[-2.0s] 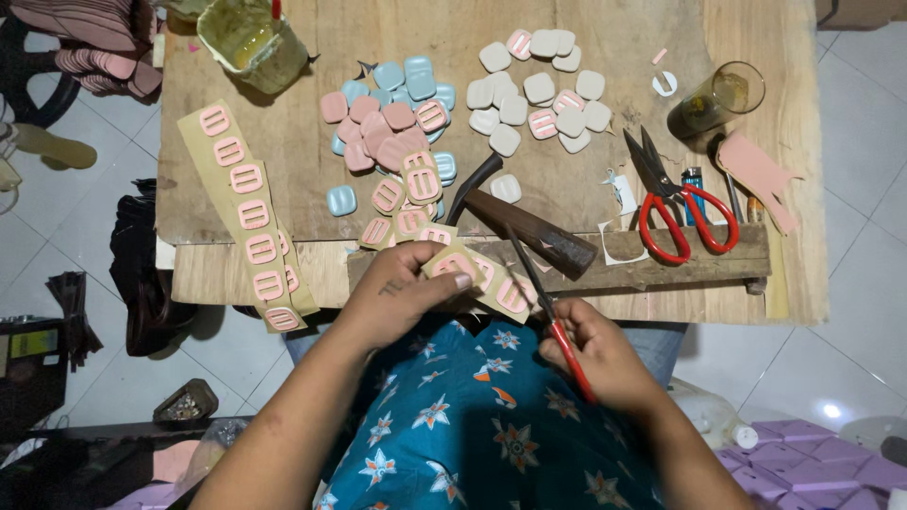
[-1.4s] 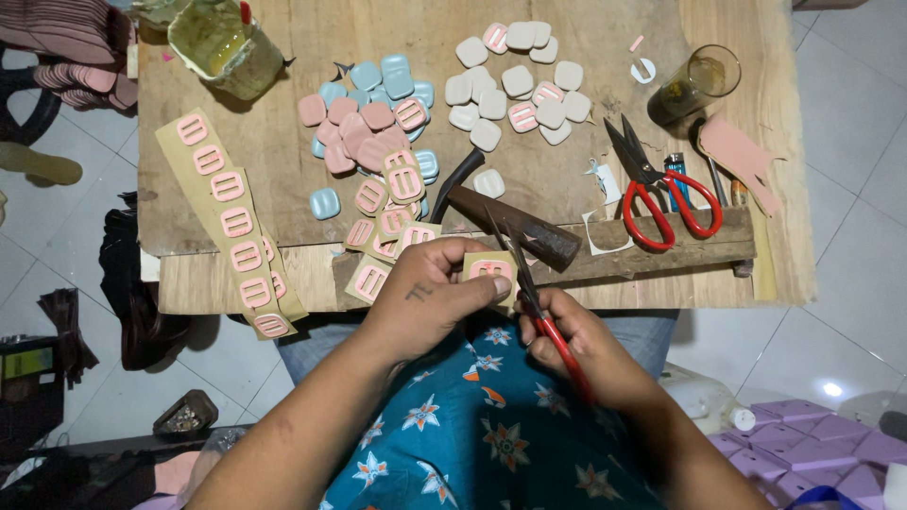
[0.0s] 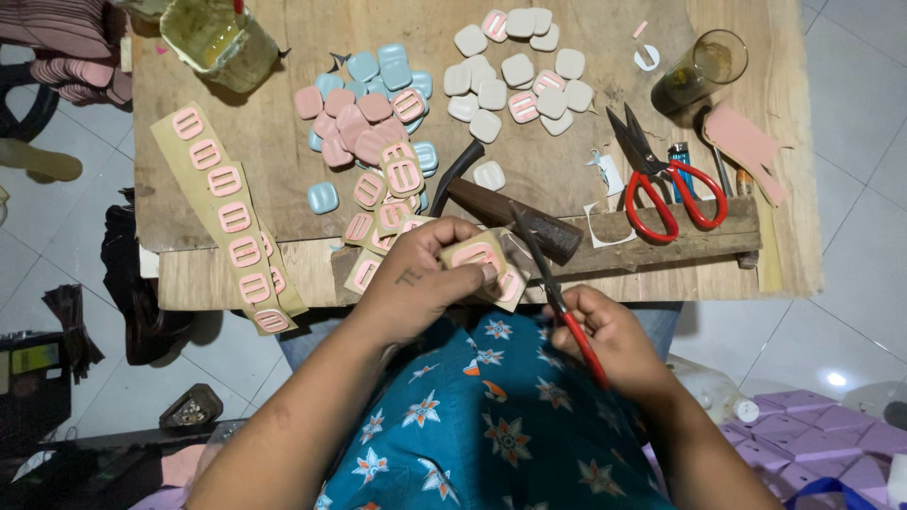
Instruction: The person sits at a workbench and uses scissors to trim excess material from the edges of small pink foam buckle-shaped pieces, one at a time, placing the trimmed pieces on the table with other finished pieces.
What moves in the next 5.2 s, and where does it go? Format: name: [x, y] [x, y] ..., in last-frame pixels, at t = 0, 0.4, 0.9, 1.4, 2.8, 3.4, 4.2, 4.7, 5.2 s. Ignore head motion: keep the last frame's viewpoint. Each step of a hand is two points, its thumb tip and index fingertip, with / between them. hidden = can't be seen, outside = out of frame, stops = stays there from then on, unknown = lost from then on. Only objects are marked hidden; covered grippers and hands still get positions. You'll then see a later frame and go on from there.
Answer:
pink buckle piece on tan backing: [475, 261] [493, 261] [489, 265] [478, 264] [487, 263] [487, 260] [487, 271] [456, 235] [406, 166]
left hand: [488, 270]/[490, 254] [503, 271]/[509, 253] [498, 276]/[510, 262] [487, 281]/[498, 268] [489, 277]/[505, 265] [485, 271]/[494, 250] [483, 280]/[505, 266] [456, 245]/[462, 217] [423, 236]/[407, 197]
right hand: [550, 339]/[548, 316] [534, 330]/[526, 304] [541, 334]/[532, 312] [555, 351]/[549, 331] [549, 337]/[534, 315] [547, 334]/[538, 312] [550, 344]/[539, 321] [561, 332]/[557, 318] [547, 331]/[543, 314]

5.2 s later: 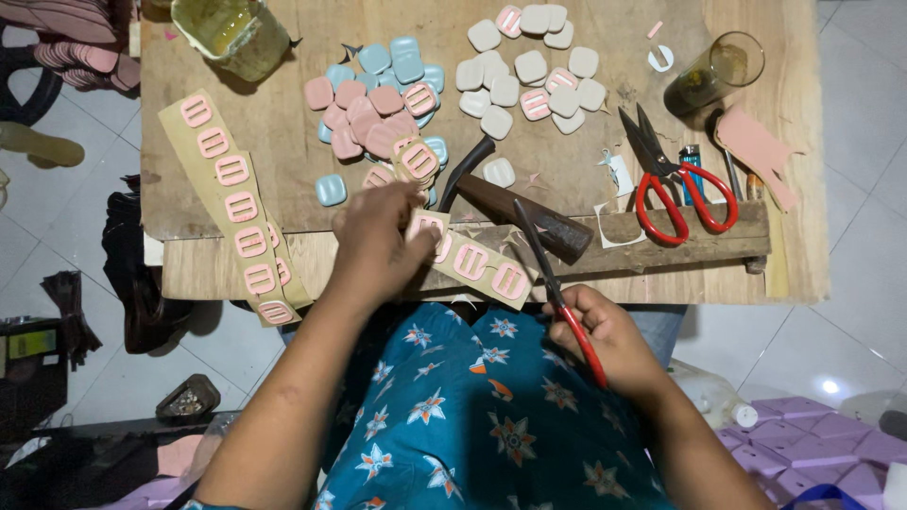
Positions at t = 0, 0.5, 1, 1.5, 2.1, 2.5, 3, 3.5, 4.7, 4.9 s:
red-handled scissors: [556, 295] [546, 295] [544, 293] [546, 295] [552, 297] [552, 302] [556, 307] [551, 298] [566, 310] [569, 301]
pink buckle piece on tan backing: [428, 228] [425, 243] [499, 255] [505, 264] [506, 259] [495, 258] [491, 257] [502, 240] [495, 266] [494, 266]
left hand: [430, 232]/[415, 191] [443, 252]/[430, 229] [506, 258]/[500, 224] [516, 266]/[505, 229] [515, 258]/[497, 223] [508, 265]/[491, 207] [502, 266]/[493, 219] [498, 257]/[506, 242] [486, 275]/[508, 272] [493, 273]/[497, 261]
right hand: [551, 331]/[548, 313] [542, 330]/[542, 310] [535, 329]/[530, 304] [543, 329]/[532, 307] [548, 334]/[531, 303] [556, 343]/[542, 315] [556, 349]/[553, 326] [554, 335]/[535, 310] [574, 358]/[564, 333] [567, 345]/[560, 318]

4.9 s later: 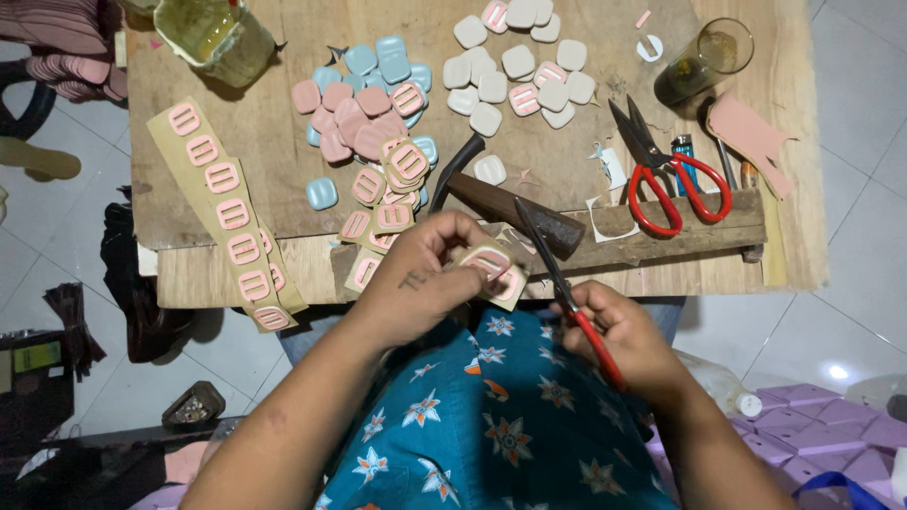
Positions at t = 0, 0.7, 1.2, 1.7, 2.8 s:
red-handled scissors: [565, 296] [545, 288] stops
left hand: [486, 271]/[489, 259] [493, 274]/[507, 257] [481, 266]/[504, 256] [489, 265]/[507, 254] [490, 269]/[483, 227]
right hand: [565, 341]/[558, 314] [546, 326]/[534, 301] [554, 341]/[542, 315] [552, 335]/[537, 309] [546, 333]/[534, 311]

